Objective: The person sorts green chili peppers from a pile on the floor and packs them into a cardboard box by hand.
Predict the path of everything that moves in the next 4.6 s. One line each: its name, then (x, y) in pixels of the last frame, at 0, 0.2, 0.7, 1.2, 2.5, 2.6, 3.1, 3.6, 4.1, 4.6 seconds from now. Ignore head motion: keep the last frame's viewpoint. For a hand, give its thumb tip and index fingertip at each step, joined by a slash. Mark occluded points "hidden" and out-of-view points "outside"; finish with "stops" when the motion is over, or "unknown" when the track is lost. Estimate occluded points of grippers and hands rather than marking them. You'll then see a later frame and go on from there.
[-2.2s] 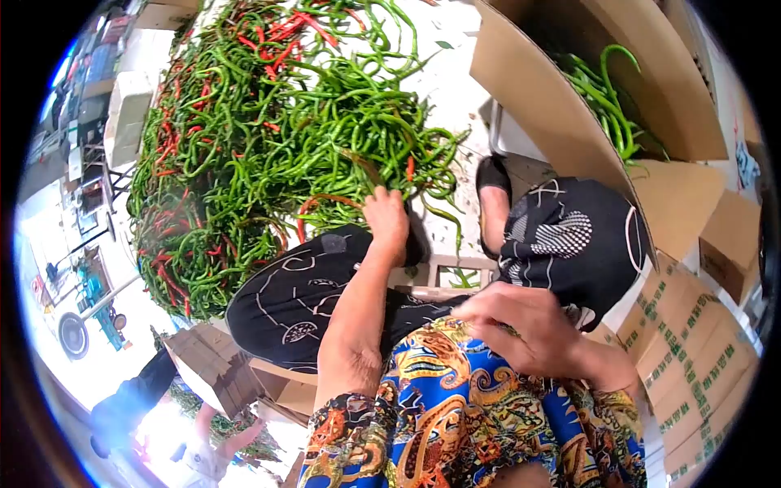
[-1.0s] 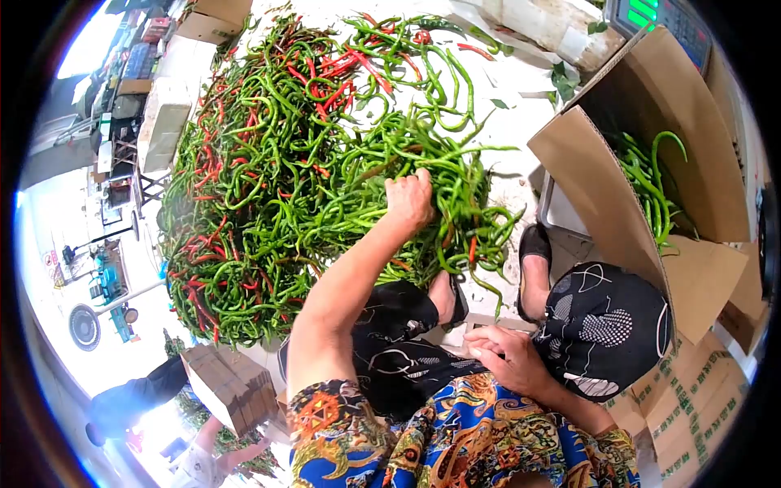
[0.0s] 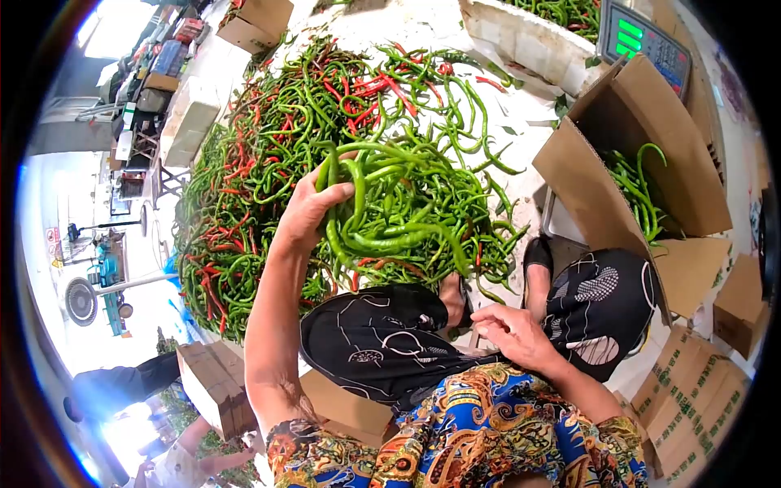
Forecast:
bunch of long green chili peppers: (369, 201) (308, 289) outside (393, 415) (352, 412) (348, 408) (385, 404) (326, 388) (355, 377) (346, 370)
small handful of green chili peppers: hidden hidden hidden (470, 213) (547, 224) (552, 221) (667, 206) (656, 190) hidden hidden
single green chili pepper: hidden hidden hidden hidden hidden hidden (451, 238) (442, 241) (453, 278) (612, 252)
long curved green chili pepper: hidden hidden (269, 252) (350, 281) (348, 271) (347, 267) (344, 263) (334, 267) (352, 265) (354, 267)
left hand: (351, 185)/(354, 155) (317, 198)/(330, 162) (329, 277)/(351, 227) (409, 309)/(423, 259) (404, 297)/(415, 251) (400, 290)/(409, 247) (398, 274)/(400, 241) (384, 280)/(394, 240) (403, 286)/(421, 245) (399, 292)/(420, 248)
right hand: (484, 330)/(480, 319) (479, 319)/(471, 311) (452, 279)/(422, 238) (461, 251)/(434, 232) (587, 160)/(537, 166) (593, 156)/(545, 164) (725, 129)/(681, 110) (656, 204)/(666, 195) (481, 285)/(468, 260) (643, 204)/(641, 185)

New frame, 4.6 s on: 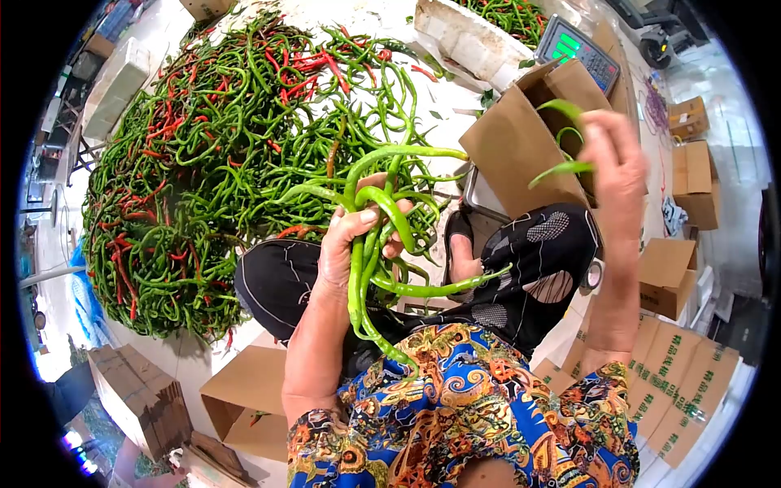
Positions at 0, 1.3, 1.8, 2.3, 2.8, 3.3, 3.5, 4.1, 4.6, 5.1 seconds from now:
bunch of long green chili peppers: (376, 232) (434, 210) (432, 218) (440, 209) (441, 207) (437, 206) (437, 201) (441, 196) (442, 198) (402, 226)
long curved green chili pepper: (314, 190) (348, 147) hidden hidden hidden hidden hidden hidden hidden hidden
left hand: (368, 212)/(382, 177) (362, 193)/(370, 196) outside (384, 214)/(383, 205) (436, 242)/(413, 217) (424, 240)/(417, 231) (427, 238)/(421, 225) (392, 224)/(404, 227) (388, 226)/(395, 223) (407, 215)/(409, 206)
right hand: (589, 129)/(586, 118) (424, 226)/(410, 215) (420, 238)/(408, 226) (439, 224)/(420, 205) (447, 229)/(422, 193) (432, 222)/(425, 198) (440, 209)/(420, 191) (438, 207)/(426, 199) (435, 212)/(432, 194) (421, 253)/(421, 213)

